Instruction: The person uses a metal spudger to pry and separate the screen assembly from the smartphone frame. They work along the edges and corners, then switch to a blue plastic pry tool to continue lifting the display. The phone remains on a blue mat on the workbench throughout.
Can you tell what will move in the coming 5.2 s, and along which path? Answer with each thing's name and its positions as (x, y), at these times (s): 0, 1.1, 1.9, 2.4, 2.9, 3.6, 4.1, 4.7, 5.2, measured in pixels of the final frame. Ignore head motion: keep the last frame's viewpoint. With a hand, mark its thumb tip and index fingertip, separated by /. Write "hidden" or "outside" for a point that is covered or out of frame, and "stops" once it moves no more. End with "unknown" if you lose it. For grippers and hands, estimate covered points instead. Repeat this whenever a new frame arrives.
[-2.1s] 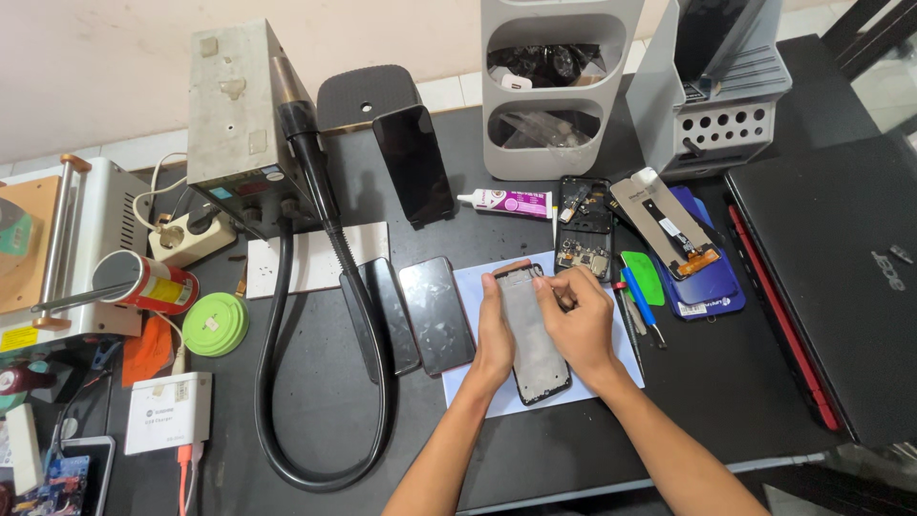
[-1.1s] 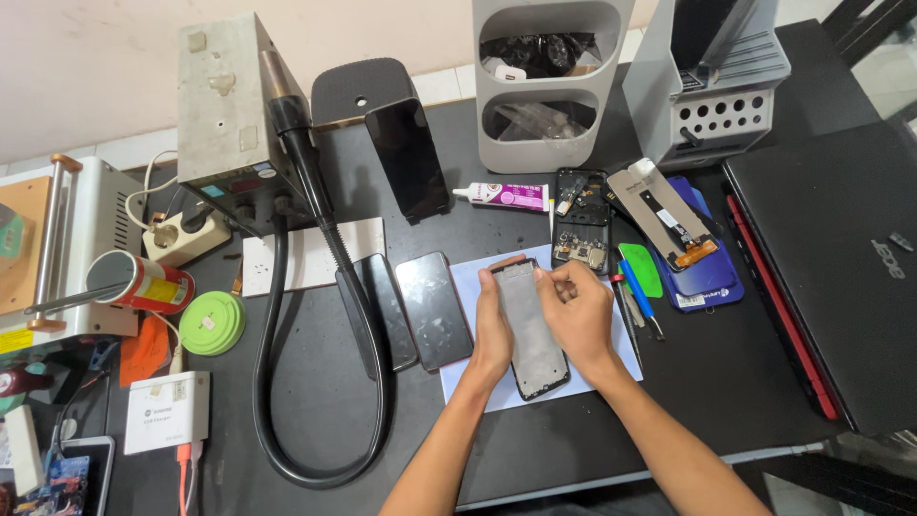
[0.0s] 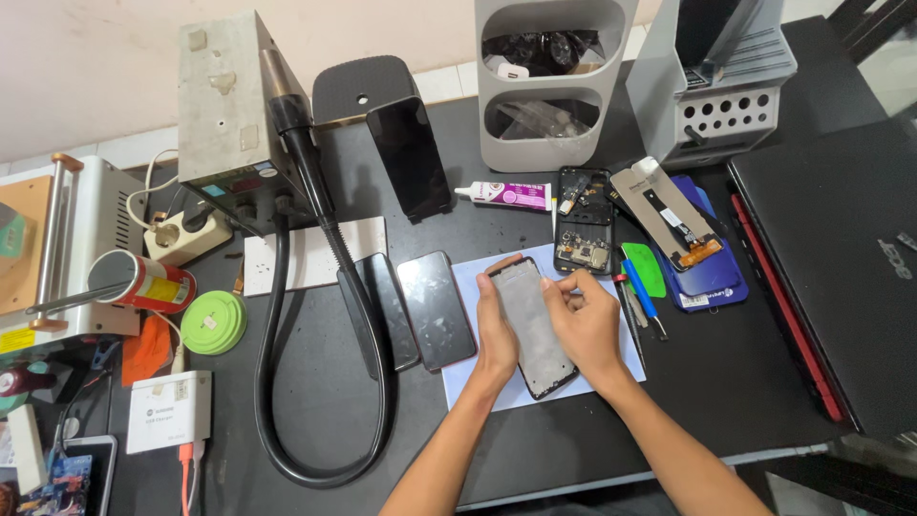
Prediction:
thin metal spudger: (569, 301) (560, 302) (561, 301) (562, 301) (561, 301) (548, 298) (556, 310) (552, 293) (553, 294)
right hand: (545, 285)/(555, 301) (542, 283)/(554, 292) (545, 286)/(550, 275) (546, 285)/(551, 275) (546, 286)/(551, 276) (541, 280)/(541, 277) (547, 292)/(547, 287) (543, 275)/(545, 273) (544, 277)/(547, 273)

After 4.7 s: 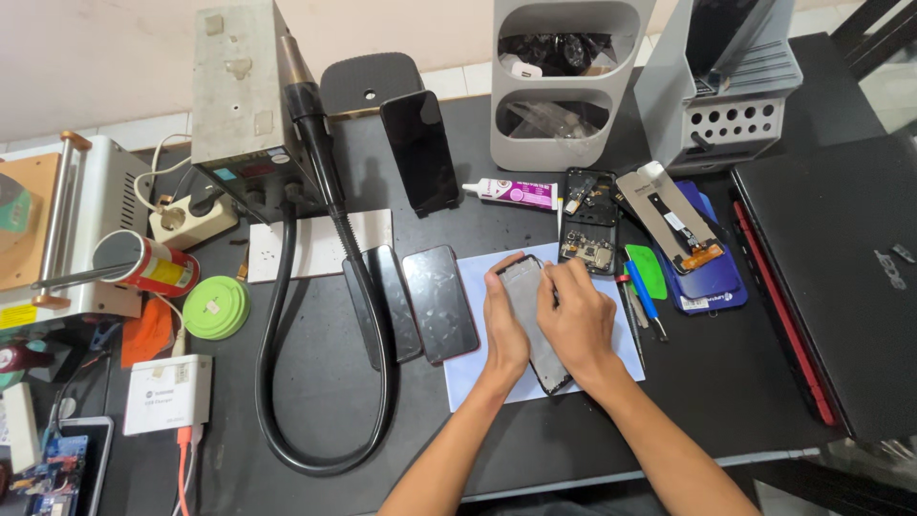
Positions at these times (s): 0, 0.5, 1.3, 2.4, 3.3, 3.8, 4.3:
thin metal spudger: (553, 292) (554, 293) (562, 310) (566, 307) (589, 285) (582, 286) (588, 280)
left hand: (487, 277)/(523, 258) (487, 277)/(524, 260) (483, 277)/(521, 258) (488, 276)/(524, 258) (481, 272)/(525, 256) (495, 270)/(534, 261) (496, 265)/(544, 264)
right hand: (545, 274)/(547, 272) (547, 276)/(549, 272) (552, 291)/(554, 289) (554, 288)/(557, 288) (567, 273)/(568, 267) (554, 273)/(560, 275) (561, 281)/(564, 275)

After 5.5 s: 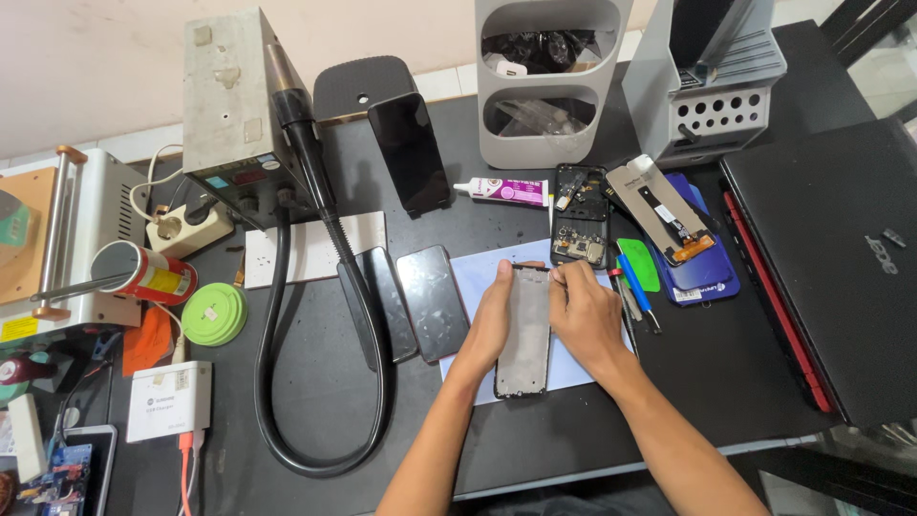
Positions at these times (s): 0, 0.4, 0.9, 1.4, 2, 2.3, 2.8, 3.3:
thin metal spudger: (565, 291) (581, 281) (587, 276) (571, 286) (585, 278) (587, 282) (582, 282) (577, 281)
left hand: (502, 263)/(543, 271) (491, 254)/(543, 268) (483, 254)/(536, 264) (501, 265)/(543, 272) (484, 255)/(537, 264) (492, 257)/(540, 266) (475, 257)/(521, 252) (481, 259)/(525, 255)

